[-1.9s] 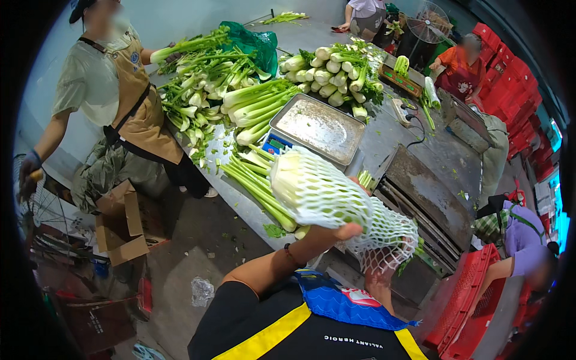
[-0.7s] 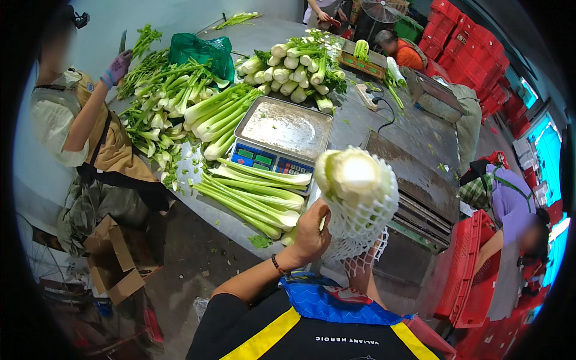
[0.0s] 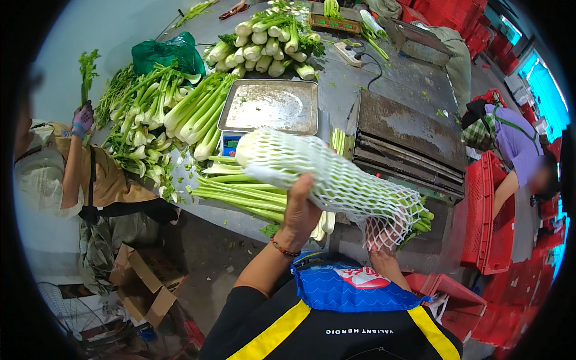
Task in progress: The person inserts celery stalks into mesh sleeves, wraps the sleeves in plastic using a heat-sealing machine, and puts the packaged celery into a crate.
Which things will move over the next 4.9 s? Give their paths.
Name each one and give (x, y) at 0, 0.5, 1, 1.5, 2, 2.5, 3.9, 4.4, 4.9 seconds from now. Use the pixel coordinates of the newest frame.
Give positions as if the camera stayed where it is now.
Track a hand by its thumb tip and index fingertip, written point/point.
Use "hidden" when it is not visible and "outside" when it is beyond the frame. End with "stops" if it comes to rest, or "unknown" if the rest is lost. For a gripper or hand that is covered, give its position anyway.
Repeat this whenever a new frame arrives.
celery bunch in white mesh sleeve: (328, 180) (347, 175) (361, 232) (369, 197) (398, 115) (403, 123) (409, 128) stops
clear plastic wrap film: hidden hidden hidden hidden (413, 164) (413, 164) (413, 141) (400, 142) (400, 147)
left hand: (303, 174)/(322, 149) (291, 165)/(309, 137) (353, 246)/(321, 196) (374, 199)/(348, 163) (401, 132)/(394, 130) (384, 130)/(385, 101) (375, 107)/(374, 109) (380, 108)/(388, 108) (385, 139)/(393, 110)
right hand: (366, 258)/(365, 249) (451, 210)/(432, 178) (402, 242)/(402, 203) (405, 224)/(402, 187) (433, 133)/(431, 116) (415, 143)/(415, 116) (461, 143)/(460, 141) (436, 131)/(432, 128) (419, 152)/(418, 139)

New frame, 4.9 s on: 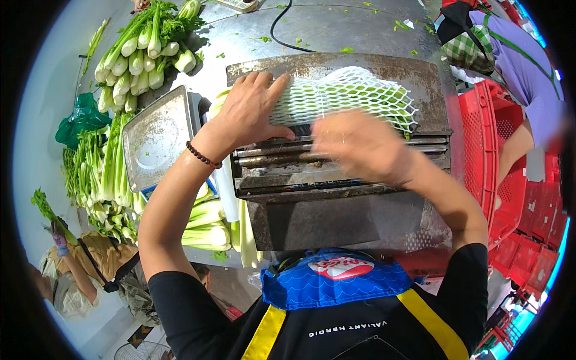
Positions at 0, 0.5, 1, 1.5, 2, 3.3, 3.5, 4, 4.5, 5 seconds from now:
celery bunch in white mesh sleeve: (315, 101) (323, 96) (324, 99) (328, 117) (338, 197) (333, 222) (334, 219) (331, 205) (330, 210) (326, 229)
clear plastic wrap film: (320, 130) (337, 126) (341, 128) (335, 161) (349, 206) (338, 230) (340, 224) (329, 206) (333, 226) (333, 226)
left hand: (287, 133)/(286, 77) (305, 131)/(284, 77) (304, 132)/(317, 78) (306, 140)/(324, 100) (325, 233)/(327, 182) (300, 240)/(306, 213) (302, 237)/(306, 201) (301, 224)/(309, 199) (306, 234)/(308, 203) (291, 234)/(278, 205)
right hand: (335, 158)/(322, 146) (389, 77)/(394, 77) (373, 85)/(365, 86) (377, 139)/(359, 90) (379, 214)/(347, 175) (366, 235)/(335, 220) (366, 223)/(337, 215) (363, 221)/(337, 198) (360, 229)/(344, 202) (349, 252)/(341, 234)

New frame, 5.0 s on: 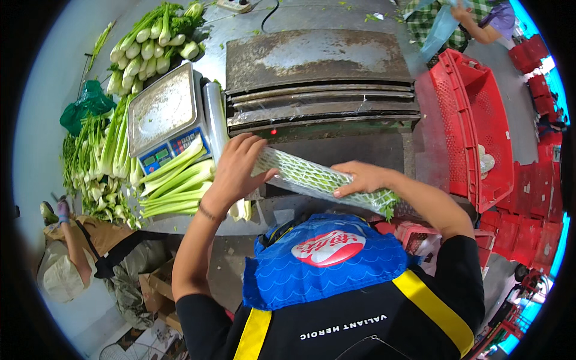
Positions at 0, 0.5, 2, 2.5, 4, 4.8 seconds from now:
celery bunch in white mesh sleeve: (311, 177) (365, 125) (426, 117) (426, 117) hidden hidden
large celery bunch: hidden hidden hidden hidden (132, 150) (143, 108)
left hand: (276, 171)/(264, 141) (395, 160)/(366, 116) (286, 225)/(291, 210) (270, 240)/(267, 228) (116, 189)/(127, 175) (156, 142)/(139, 128)
right hand: (335, 196)/(326, 183) (405, 170)/(356, 180) (491, 250)/(492, 243) (413, 265)/(416, 264) (416, 284)/(421, 282) (412, 283)/(414, 281)

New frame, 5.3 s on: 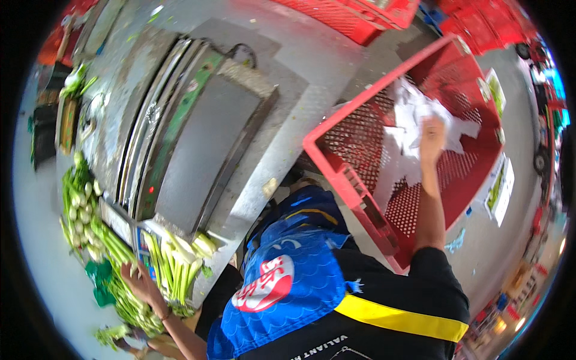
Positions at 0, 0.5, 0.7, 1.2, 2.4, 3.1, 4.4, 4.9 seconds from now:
large celery bunch: (114, 247) (117, 247) (117, 247) (117, 247) (117, 247) (118, 276) (141, 218) (131, 220)
white foam mesh sleeve: (414, 135) (163, 251) (195, 300) (189, 298) (171, 300) (166, 300) (150, 256) (137, 230)
left hand: (137, 263)/(124, 261) (206, 320)/(190, 311) (209, 330)/(202, 324) (187, 323)/(185, 318) (166, 324)/(159, 313) (177, 310)/(169, 293) (144, 299)/(142, 286) (184, 248)/(162, 248)
right hand: (425, 122)/(429, 120) (210, 334)/(183, 333) (203, 326)/(195, 322) (188, 317)/(181, 316) (133, 266)/(138, 254) (125, 287)/(123, 267) (142, 244)/(138, 214) (131, 214)/(122, 206)

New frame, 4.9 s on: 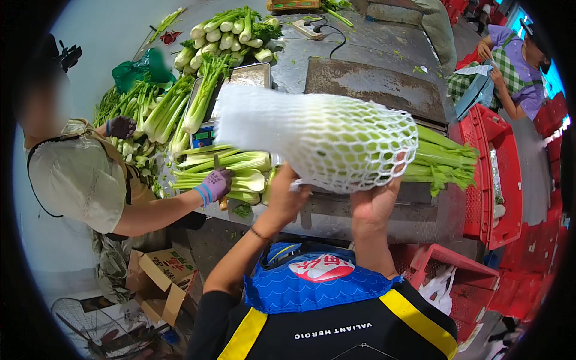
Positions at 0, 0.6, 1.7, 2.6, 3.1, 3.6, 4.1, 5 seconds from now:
large celery bunch: (369, 148) (317, 199) (251, 165) (312, 113) (361, 91) (364, 94) stops
white foam mesh sleeve: (320, 139) (239, 199) (251, 166) (319, 116) (365, 92) (368, 95) stops
clear plastic wrap film: (372, 129) (372, 129) (372, 129) (372, 129) (372, 129) (373, 129) (370, 109) (368, 105)
left hand: (315, 194)/(308, 172) (226, 230)/(247, 201) (195, 167)/(210, 145) (259, 121)/(274, 107) (312, 98)/(303, 107) (318, 116)/(300, 118) (308, 86)/(309, 97) (335, 97)/(337, 68)
right hand: (401, 160)/(381, 139) (363, 242)/(344, 189) (283, 199)/(324, 140) (396, 151)/(371, 100) (400, 94)/(386, 78) (419, 133)/(427, 126) (437, 114)/(434, 108) (426, 77)/(429, 73)

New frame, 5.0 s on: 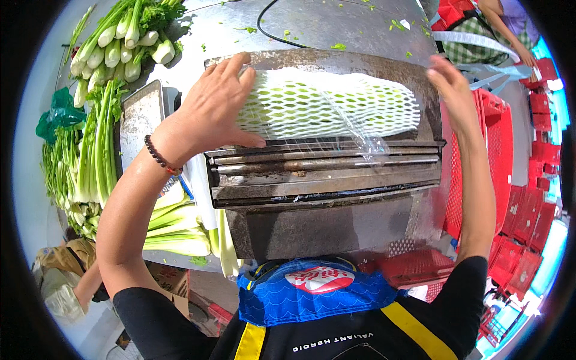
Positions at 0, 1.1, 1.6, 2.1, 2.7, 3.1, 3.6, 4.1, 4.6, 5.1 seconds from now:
large celery bunch: (315, 105) (313, 106) (311, 110) (313, 226) (307, 234) (314, 234) (313, 236) (313, 242) (309, 244) (317, 269)
white foam mesh sleeve: (321, 105) (320, 107) (316, 110) (320, 226) (316, 233) (321, 233) (318, 236) (319, 242) (314, 244) (324, 268)
clear plastic wrap film: (315, 139) (317, 136) (316, 152) (311, 185) (311, 198) (316, 196) (317, 200) (319, 202) (309, 209) (310, 233)
left hand: (256, 133)/(250, 75) (269, 107)/(258, 72) (232, 138)/(255, 80) (251, 261)/(263, 210) (263, 275)/(268, 224) (263, 276)/(264, 211) (286, 265)/(271, 228) (292, 276)/(281, 225) (282, 272)/(274, 243) (292, 309)/(277, 252)
right hand: (425, 70)/(427, 56) (392, 101)/(388, 92) (391, 140)/(384, 98) (387, 247)/(381, 206) (349, 257)/(318, 243) (354, 246)/(326, 226) (355, 262)/(332, 225) (358, 264)/(326, 242) (349, 267)/(326, 235) (375, 295)/(338, 272)

